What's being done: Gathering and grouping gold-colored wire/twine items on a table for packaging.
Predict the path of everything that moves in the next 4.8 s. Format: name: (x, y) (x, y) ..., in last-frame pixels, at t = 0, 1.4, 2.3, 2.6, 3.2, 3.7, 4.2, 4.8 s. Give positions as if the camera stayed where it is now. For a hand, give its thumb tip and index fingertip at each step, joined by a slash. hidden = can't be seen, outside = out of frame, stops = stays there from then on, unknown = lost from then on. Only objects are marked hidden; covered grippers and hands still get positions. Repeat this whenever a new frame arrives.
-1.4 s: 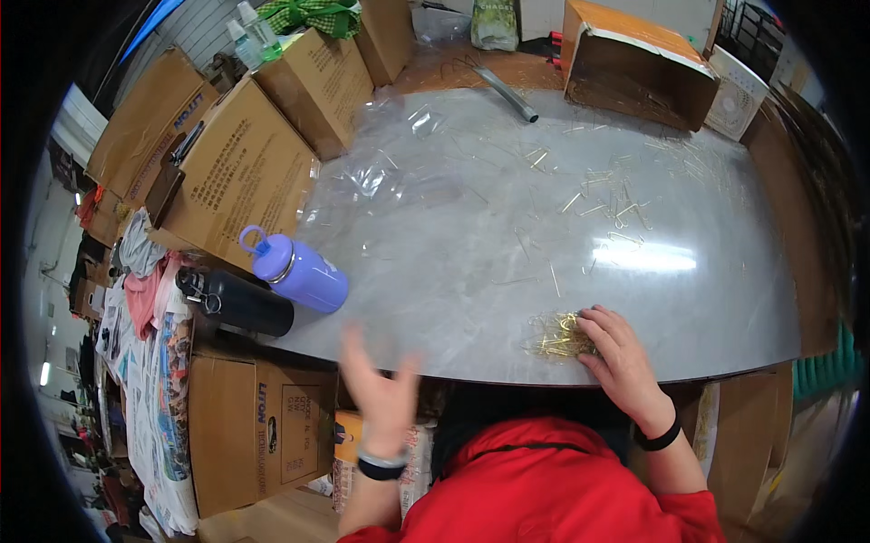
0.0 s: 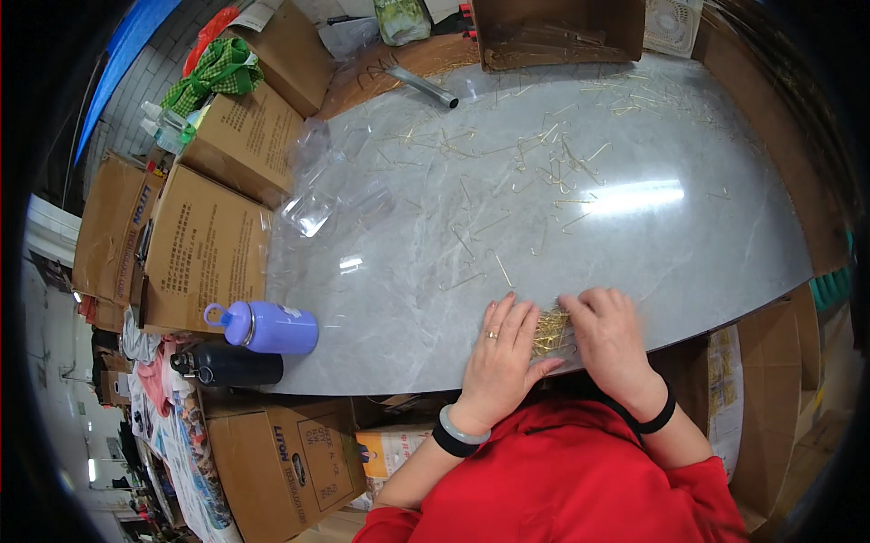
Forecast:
gold wire pins in a clear plastic tray: (549, 333) (519, 325) (516, 337) (520, 340) (524, 328) (535, 330) stops
left hand: (554, 360)/(539, 308) (509, 353)/(484, 308) (522, 354)/(506, 314) (506, 355)/(507, 303) (529, 362)/(506, 315) (534, 362)/(513, 303) (538, 357)/(530, 311) (536, 361)/(524, 298)
right hand: (583, 326)/(569, 299) (543, 349)/(537, 309) (535, 356)/(520, 320) (544, 351)/(529, 323) (547, 353)/(532, 311) (554, 360)/(540, 300) (573, 346)/(558, 308) (551, 350)/(541, 307)

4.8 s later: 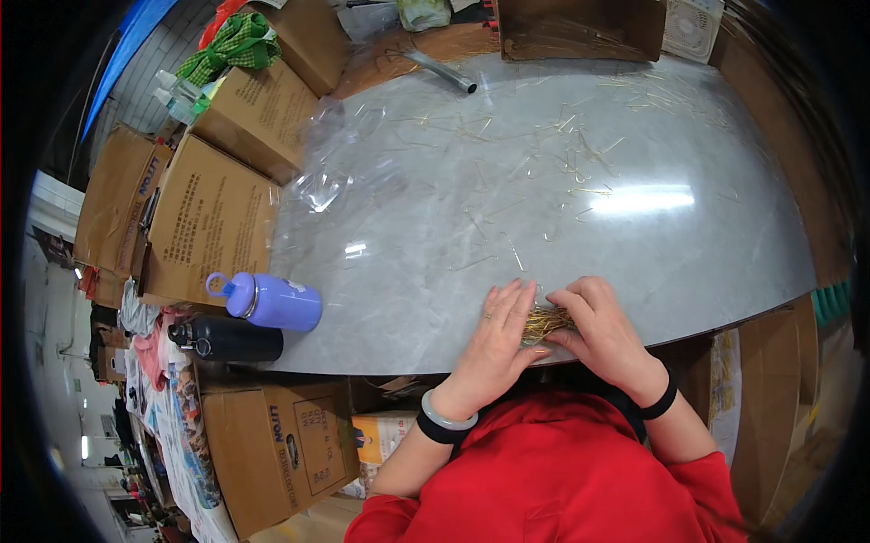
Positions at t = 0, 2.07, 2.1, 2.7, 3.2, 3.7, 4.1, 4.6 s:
gold wire pins in a clear plastic tray: (546, 322) (531, 313) (530, 313) (533, 319) (536, 324) (543, 318) (541, 322) (565, 316)
left hand: (542, 348)/(534, 283) (534, 338)/(512, 282) (532, 340)/(513, 285) (516, 340)/(504, 302) (518, 336)/(519, 297) (527, 339)/(526, 300) (542, 341)/(530, 294) (563, 347)/(555, 281)
right hand: (557, 338)/(551, 293) (543, 342)/(530, 291) (544, 342)/(531, 291) (545, 349)/(545, 281) (546, 357)/(539, 305) (552, 351)/(540, 300) (555, 345)/(547, 295) (567, 339)/(562, 287)

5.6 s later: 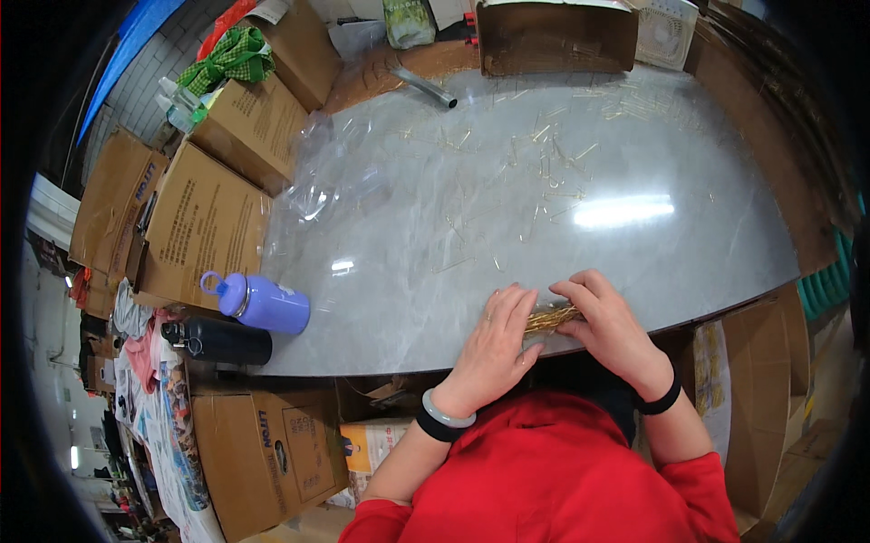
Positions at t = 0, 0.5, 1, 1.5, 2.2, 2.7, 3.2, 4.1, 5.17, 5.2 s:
gold wire pins in a clear plastic tray: (549, 319) (551, 320) (528, 319) (546, 314) (539, 313) (532, 321) (532, 320) (511, 313) (546, 287) (548, 284)
left hand: (539, 347)/(533, 289) (543, 345)/(538, 295) (520, 335)/(517, 294) (537, 342)/(534, 294) (539, 345)/(531, 298) (531, 344)/(523, 289) (529, 343)/(519, 280) (509, 342)/(495, 297) (371, 196)/(358, 200) (372, 194)/(362, 198)
right hand: (564, 329)/(556, 287) (566, 340)/(561, 286) (547, 333)/(553, 291) (580, 322)/(570, 295) (587, 329)/(568, 303) (532, 341)/(539, 290) (538, 340)/(535, 295) (533, 338)/(524, 290) (564, 301)/(556, 271) (564, 300)/(557, 270)

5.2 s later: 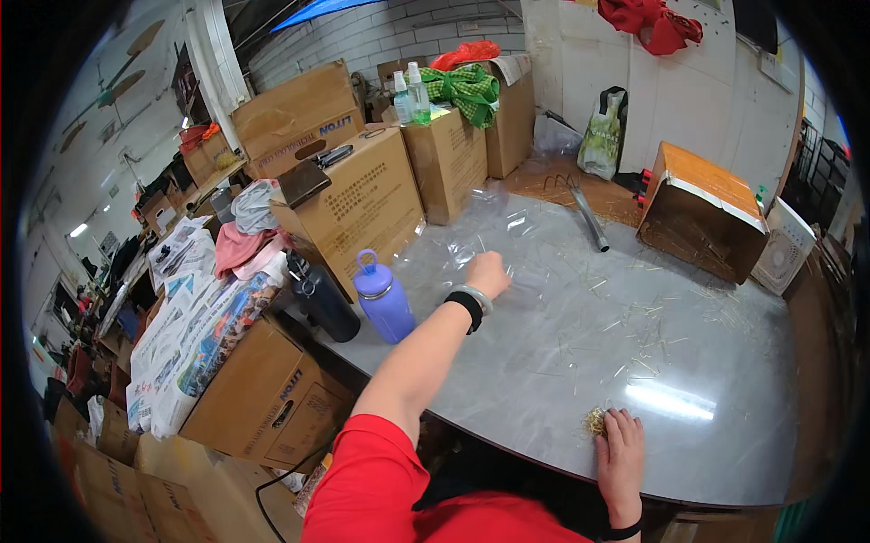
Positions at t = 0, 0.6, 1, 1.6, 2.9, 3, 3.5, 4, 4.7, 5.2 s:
gold wire pins in a clear plastic tray: (597, 422) (594, 425) (599, 428) (572, 431) (569, 429) (578, 432) (584, 441) (584, 441) (564, 424) (559, 426)
clear plastic lid: (522, 281) (534, 297) (549, 427) (531, 489) (570, 428) (577, 433) (586, 441) (585, 445) (564, 427) hidden
left hand: (506, 278)/(496, 275) (521, 290)/(513, 291) (549, 407)/(548, 414) (517, 481)/(512, 470) (558, 453)/(565, 399) (556, 454)/(565, 400) (569, 456)/(584, 419) (571, 458)/(584, 421) (551, 433)/(561, 404) (552, 428)/(560, 397)
right hand: (601, 439)/(609, 415) (599, 442)/(609, 417) (596, 457)/(618, 412) (579, 451)/(585, 424) (569, 449)/(581, 411) (581, 451)/(599, 407) (605, 448)/(608, 433) (604, 456)/(606, 445) (575, 438)/(577, 436) unknown

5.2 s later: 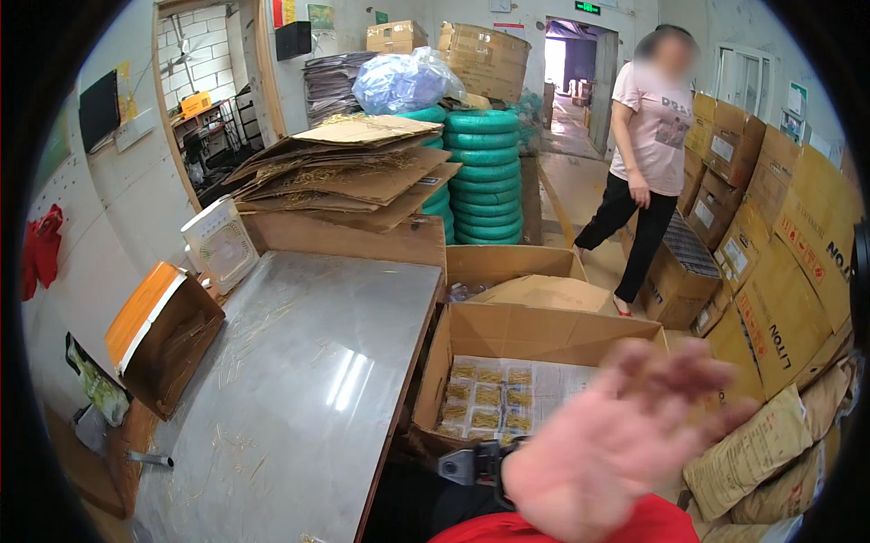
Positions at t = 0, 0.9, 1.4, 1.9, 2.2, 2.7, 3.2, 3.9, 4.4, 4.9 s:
right hand: (601, 531)/(730, 394) (485, 392)/(587, 295) (345, 538)/(308, 534) (333, 532)/(318, 530) outside/(317, 542) outside/(313, 541) (341, 525)/(333, 516) (335, 528)/(331, 523) (334, 536)/(328, 532) (330, 530)/(325, 525)

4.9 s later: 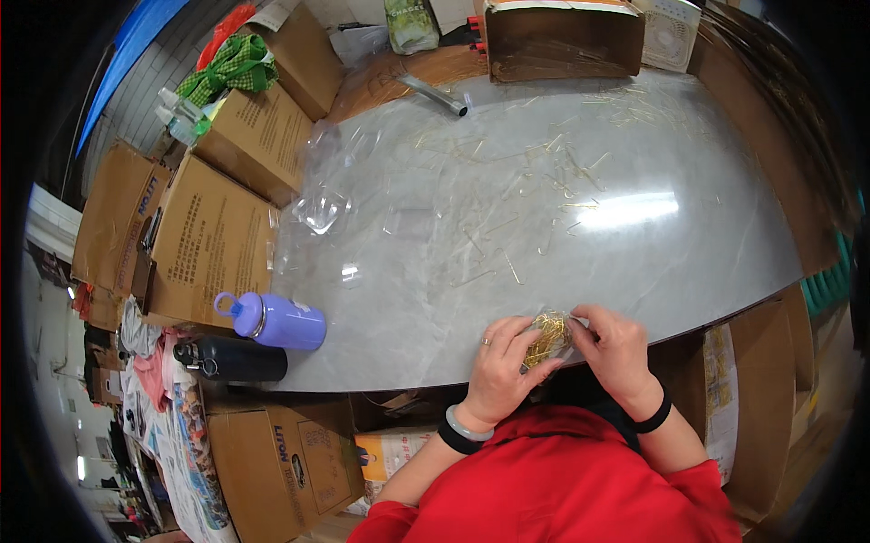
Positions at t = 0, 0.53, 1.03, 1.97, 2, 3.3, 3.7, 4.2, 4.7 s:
left hand: (554, 361)/(538, 330) (549, 364)/(538, 331) (555, 375)/(537, 334) (518, 378)/(498, 290) (516, 376)/(495, 288) (548, 354)/(537, 318) (549, 355)/(537, 316) (548, 357)/(535, 324) (547, 358)/(526, 315)
right hand: (574, 323)/(577, 314) (565, 338)/(566, 324) (550, 357)/(555, 320) (524, 380)/(530, 316) (525, 377)/(530, 318) (568, 335)/(573, 322) (569, 326)/(578, 317) (567, 330)/(568, 318) (560, 334)/(561, 321)

